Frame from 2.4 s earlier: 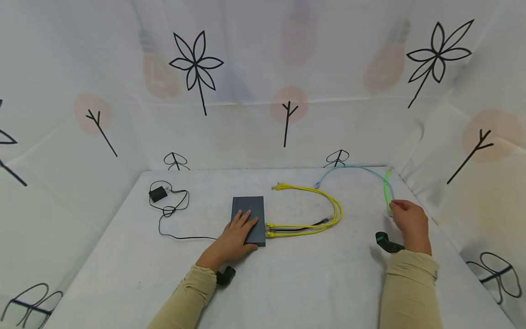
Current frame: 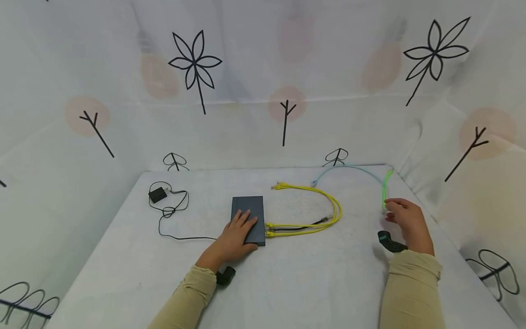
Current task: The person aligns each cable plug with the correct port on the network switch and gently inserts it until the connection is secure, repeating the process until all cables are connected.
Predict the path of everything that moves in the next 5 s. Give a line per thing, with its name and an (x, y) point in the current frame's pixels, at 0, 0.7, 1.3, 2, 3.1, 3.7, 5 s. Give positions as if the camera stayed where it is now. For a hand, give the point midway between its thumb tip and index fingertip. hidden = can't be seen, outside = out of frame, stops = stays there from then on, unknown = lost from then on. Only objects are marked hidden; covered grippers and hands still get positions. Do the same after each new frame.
light blue ethernet cable: (358, 167) (355, 168) (350, 168) (346, 169) (343, 172) (341, 176) (337, 181)
right hand: (395, 203) (382, 199) (367, 200) (349, 204) (336, 201) (326, 202) (312, 206)

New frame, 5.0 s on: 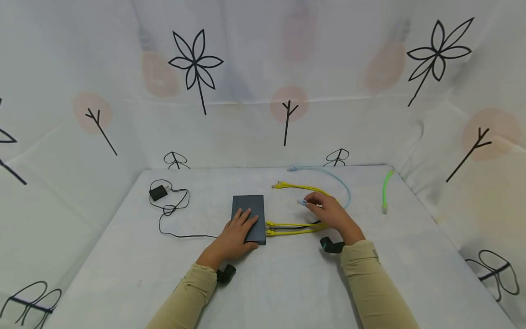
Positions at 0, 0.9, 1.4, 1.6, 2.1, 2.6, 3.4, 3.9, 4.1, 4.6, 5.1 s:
light blue ethernet cable: (339, 179) (319, 178) (319, 181) (319, 182) (323, 188) (324, 187) (322, 184) stops
right hand: (313, 204) (300, 211) (293, 216) (291, 216) (285, 219) (284, 219) (280, 220) stops

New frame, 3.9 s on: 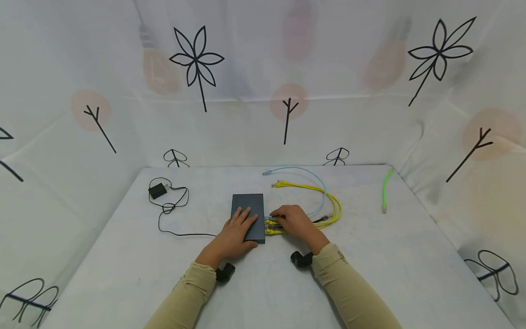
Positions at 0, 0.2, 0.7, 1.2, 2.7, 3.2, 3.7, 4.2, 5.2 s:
right hand: (279, 218) (278, 218) (278, 218) (277, 218) (276, 219) (278, 220) (286, 218) (295, 212) (325, 199)

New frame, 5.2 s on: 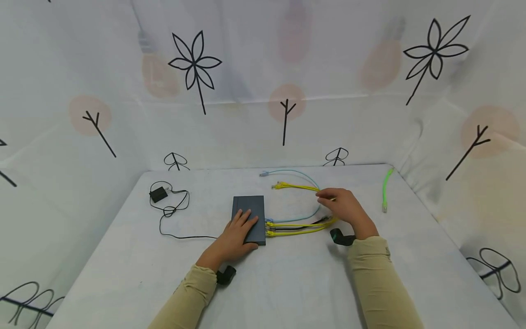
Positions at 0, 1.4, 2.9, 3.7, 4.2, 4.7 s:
short green ethernet cable: (385, 189) (385, 189) (383, 188) (376, 188) (388, 195) (377, 199)
right hand: (326, 198) (373, 191) (389, 205) (380, 203) (369, 204) (352, 198)

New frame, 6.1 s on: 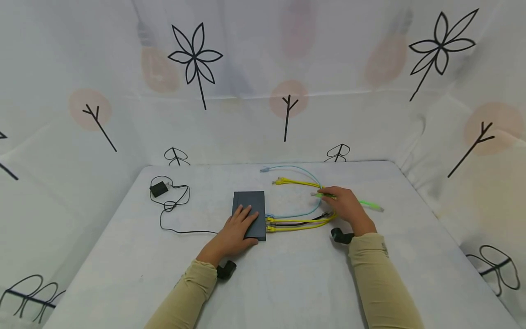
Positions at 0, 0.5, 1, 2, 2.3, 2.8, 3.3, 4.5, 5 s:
short green ethernet cable: (353, 201) (345, 201) (336, 205) (317, 203) (314, 206) (311, 207) (309, 208) stops
right hand: (329, 196) (318, 200) (309, 203) (291, 209) (287, 210) (283, 211) (282, 212) stops

